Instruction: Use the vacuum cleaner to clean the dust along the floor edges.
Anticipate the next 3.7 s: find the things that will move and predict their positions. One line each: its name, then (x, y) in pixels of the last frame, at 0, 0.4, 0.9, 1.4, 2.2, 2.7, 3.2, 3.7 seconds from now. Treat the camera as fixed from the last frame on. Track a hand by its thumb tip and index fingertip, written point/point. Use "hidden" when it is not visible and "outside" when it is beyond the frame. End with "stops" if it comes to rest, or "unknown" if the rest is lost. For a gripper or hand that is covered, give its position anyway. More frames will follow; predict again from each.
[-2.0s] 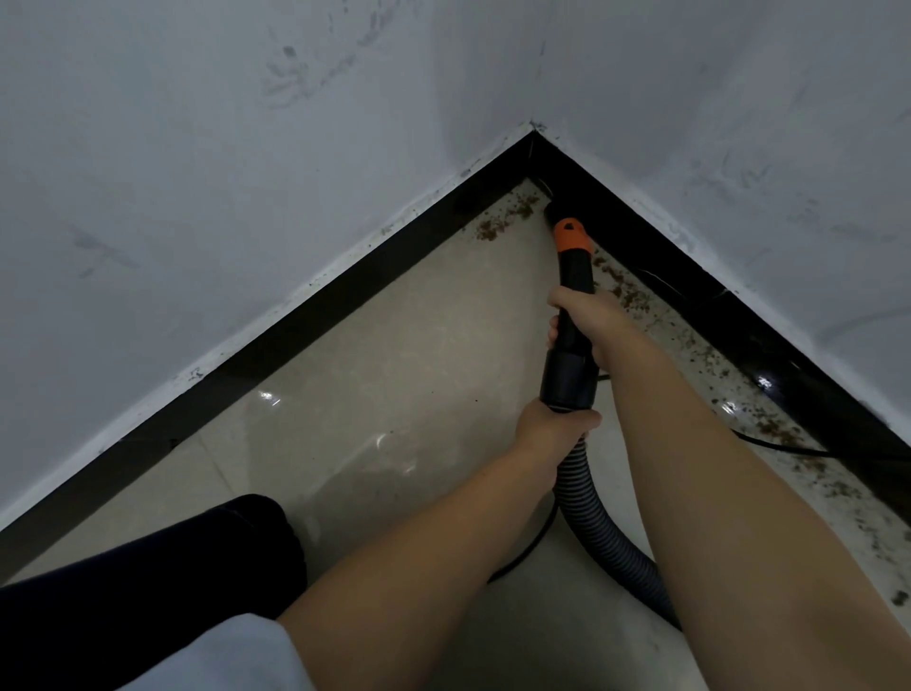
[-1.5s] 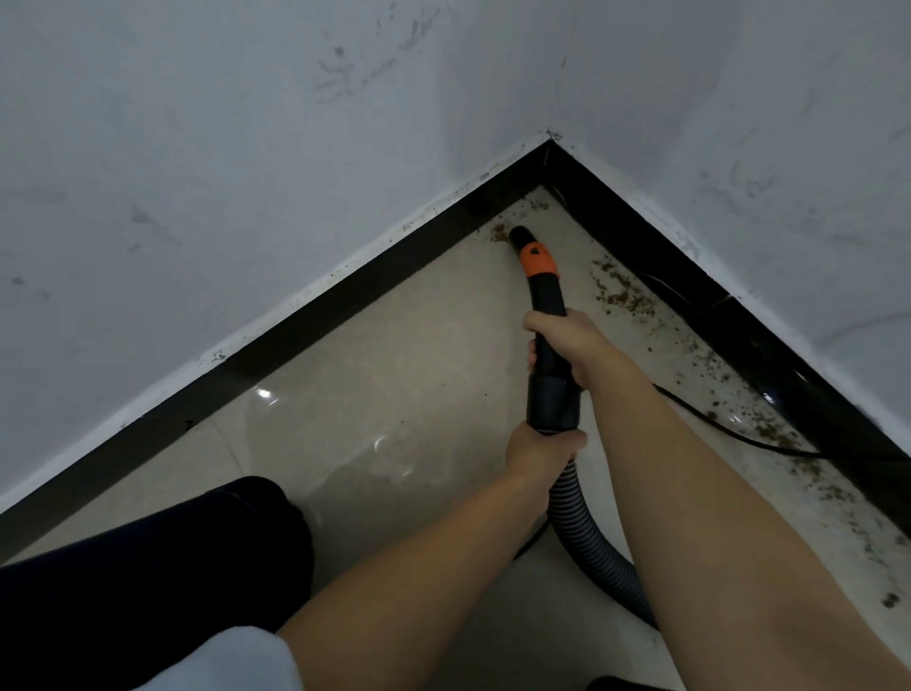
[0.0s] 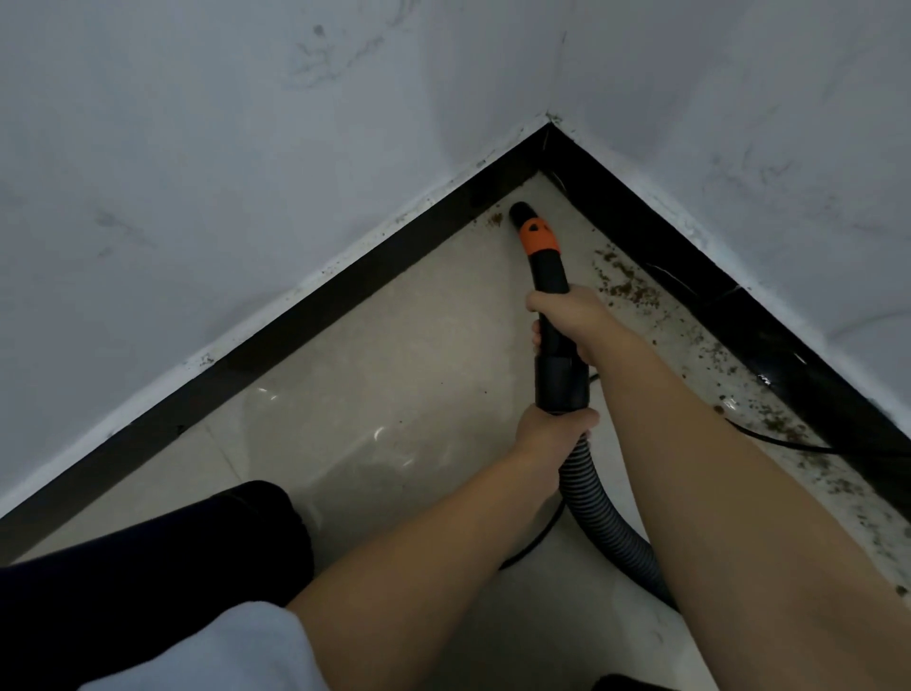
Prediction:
black vacuum hose with orange-collared nozzle: (559, 350) (540, 373) (521, 345) (538, 310) (555, 382) (529, 427) (477, 459) (568, 475)
left hand: (598, 424)/(589, 424) (590, 443)/(578, 441) (556, 410)/(550, 411) (560, 379)/(550, 376) (593, 458)/(584, 457) (596, 492)/(588, 491) (545, 515)/(541, 510) (606, 569)/(592, 553)
right hand: (525, 311)/(534, 308) (499, 338)/(508, 333) (491, 304)/(500, 299) (515, 268)/(525, 265) (518, 343)/(527, 340) (479, 399)/(484, 391) (420, 433)/(426, 424) (542, 422)/(552, 420)

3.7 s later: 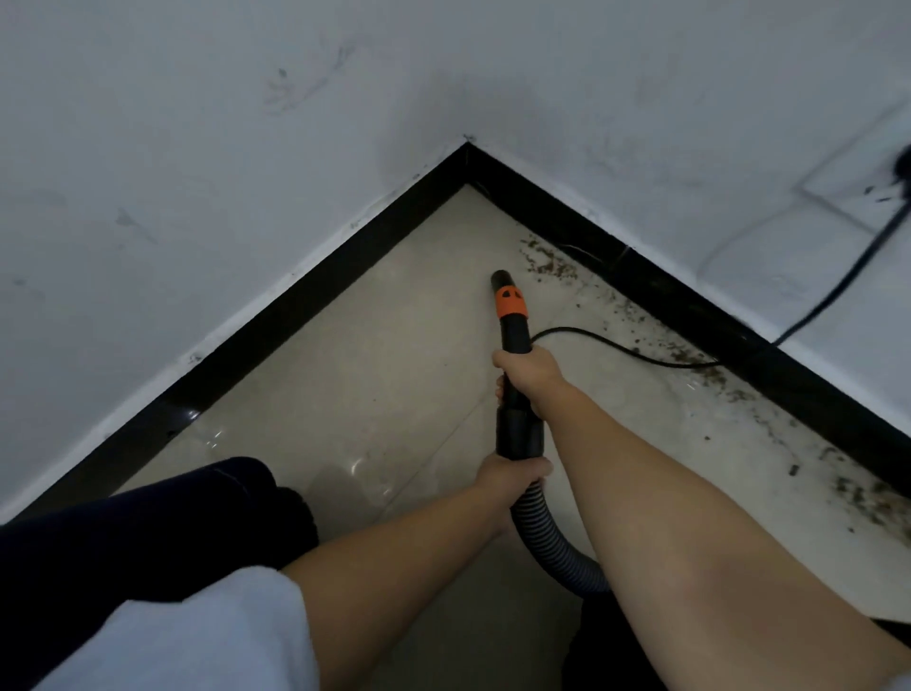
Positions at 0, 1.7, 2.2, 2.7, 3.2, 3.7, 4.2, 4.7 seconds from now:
black vacuum hose with orange-collared nozzle: (518, 406) (524, 420) (564, 443) (509, 396) (482, 365) (532, 402) (508, 375) (510, 374)
right hand: (491, 366)/(499, 364) (527, 370)/(532, 378) (576, 397)/(582, 404) (510, 348)/(516, 352) (478, 320)/(486, 324) (541, 355)/(545, 360) (506, 332)/(514, 336) (511, 330)/(519, 333)

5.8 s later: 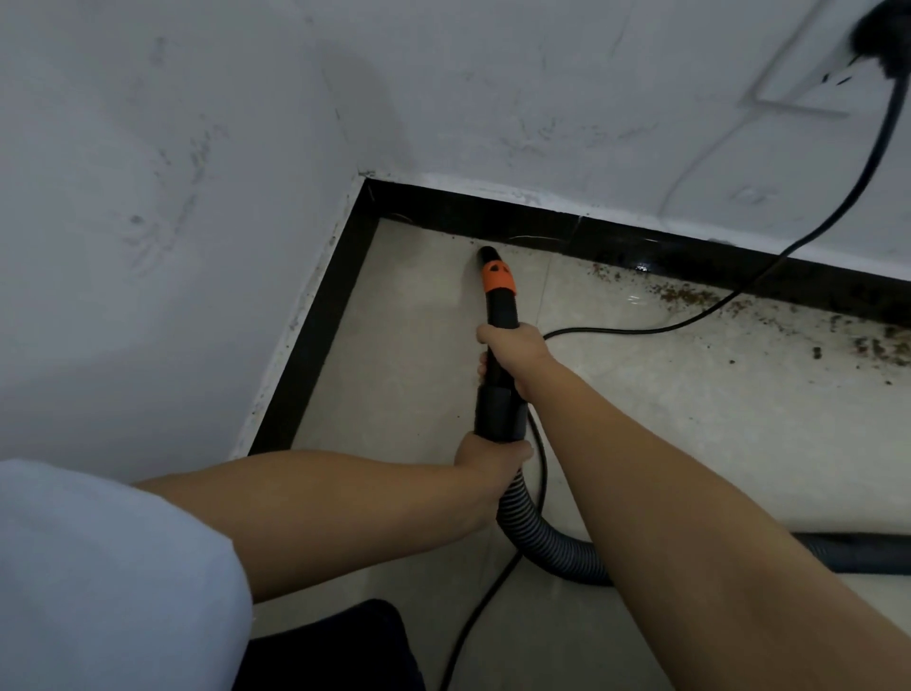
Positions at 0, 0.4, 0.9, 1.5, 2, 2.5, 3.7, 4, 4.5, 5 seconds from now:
black vacuum hose with orange-collared nozzle: (500, 385) (581, 394) (533, 374) (507, 364) (481, 351) (556, 401) (773, 498) (743, 504) (688, 516) (720, 551)
black power cord: (591, 329) (591, 329) (591, 329) (591, 329) (591, 329) (591, 329) (598, 331) (571, 340) (467, 292) (500, 327)
left hand: (526, 446)/(511, 443) (596, 468)/(577, 453) (562, 442)/(546, 435) (536, 425)/(522, 422) unknown
right hand: (475, 342)/(484, 341) (564, 345)/(575, 348) (509, 329)/(521, 328) (475, 325)/(484, 323) (446, 315)/(456, 311) (530, 356)/(541, 359) (760, 433)/(774, 436) (735, 438)/(747, 442) (675, 451)/(688, 452) (706, 476)/(720, 479)

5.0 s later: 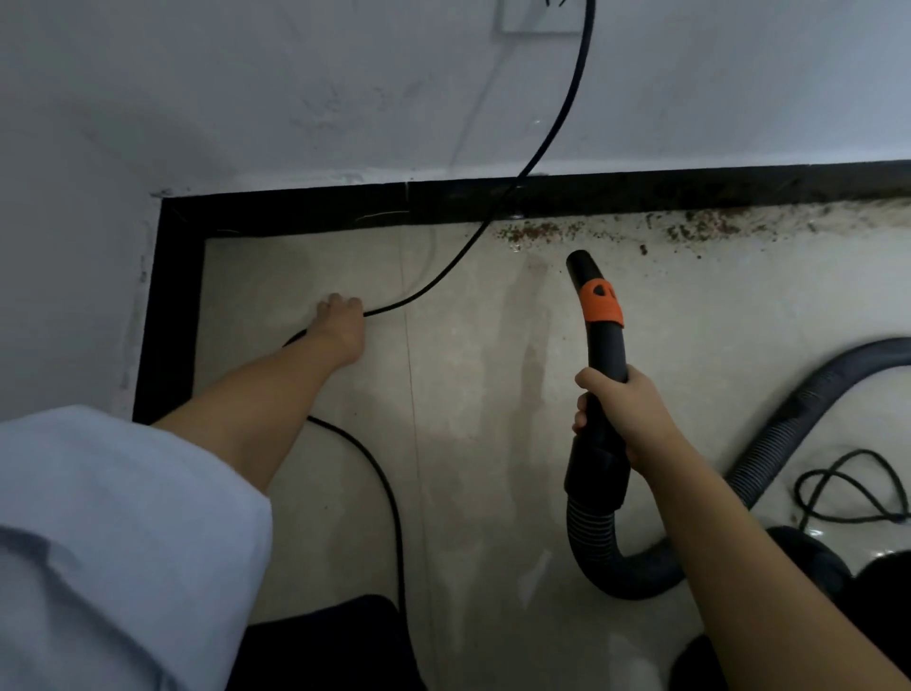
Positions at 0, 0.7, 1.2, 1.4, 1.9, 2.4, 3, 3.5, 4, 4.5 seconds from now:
black vacuum hose with orange-collared nozzle: (602, 440) (644, 480) (628, 488) (638, 437) (595, 409) (572, 391) (567, 369) (599, 350) (535, 362) (543, 348)
black power cord: (370, 312) (387, 287) stops
left hand: (350, 336)/(347, 307) (627, 557)/(638, 538) (681, 537)/(660, 520) (684, 474)/(641, 470) (640, 435)/(605, 444) (618, 417)/(585, 425) (605, 396)/(575, 408) (640, 373)/(606, 387) (578, 378)/(555, 391) (582, 370)/(558, 384)
right hand: (575, 381)/(585, 379) (611, 426)/(619, 425) (591, 445)/(600, 443) (611, 393)/(622, 397) (568, 370)/(575, 369) (544, 354)/(553, 352) (542, 332)/(554, 330) (572, 315)/(585, 314) (503, 328)/(508, 325) (517, 312)/(525, 310)

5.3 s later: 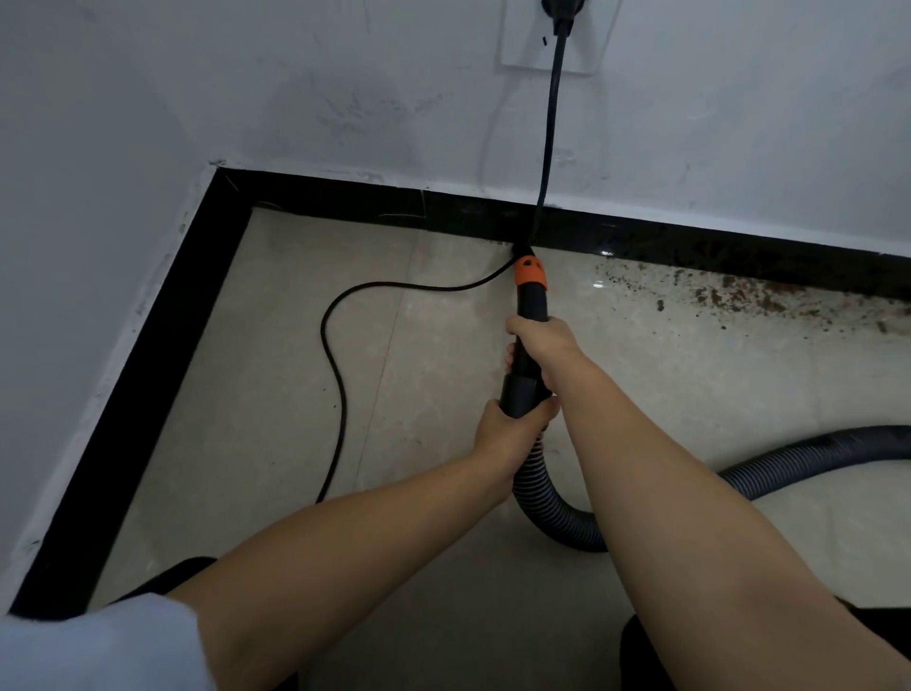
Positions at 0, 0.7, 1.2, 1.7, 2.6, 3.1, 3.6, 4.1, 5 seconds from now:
black vacuum hose with orange-collared nozzle: (525, 372) (483, 366) (529, 408) (601, 478) (701, 477) (657, 471) (706, 460) (722, 451) (693, 426)
left hand: (555, 400)/(536, 410) (519, 386)/(504, 397) (560, 440)/(540, 448) (627, 526)/(602, 523) (716, 563)/(711, 562) (684, 549)/(673, 546) (713, 542)/(700, 537) (742, 532)/(726, 523) (710, 505)/(697, 495)
right hand: (505, 332)/(514, 331) (458, 327)/(467, 324) (514, 363)/(524, 362) (595, 425)/(608, 433) (677, 422)/(685, 425) (635, 416)/(646, 416) (688, 409)/(698, 414) (700, 397)/(712, 401) (673, 375)/(684, 379)

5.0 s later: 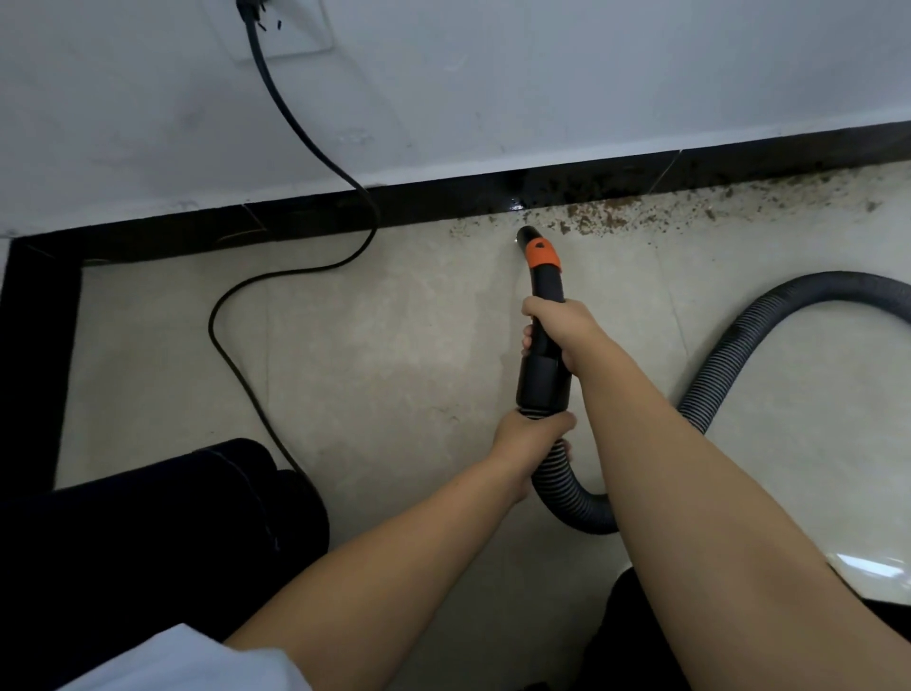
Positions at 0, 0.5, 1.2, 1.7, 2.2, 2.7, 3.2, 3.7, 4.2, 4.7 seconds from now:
black vacuum hose with orange-collared nozzle: (545, 358) (514, 352) (525, 335) (524, 340) (505, 333) (628, 365) (653, 360) (619, 354) (688, 351) (652, 342)
left hand: (572, 424)/(563, 418) (551, 412)/(541, 405) (555, 395)/(544, 394) (555, 402)/(546, 399) (532, 394)/(523, 392) (637, 437)/(627, 431) (675, 429)/(667, 429) (663, 418)/(647, 413) (707, 419)/(696, 418) (689, 404)/(680, 405)
right hand: (520, 316)/(529, 317) (485, 312)/(495, 313) (498, 296)/(507, 298) (495, 302)/(504, 303) (482, 293)/(491, 294) (609, 321)/(618, 323) (632, 315)/(644, 317) (591, 313)/(595, 313) (670, 307)/(676, 309) (621, 299)/(630, 299)

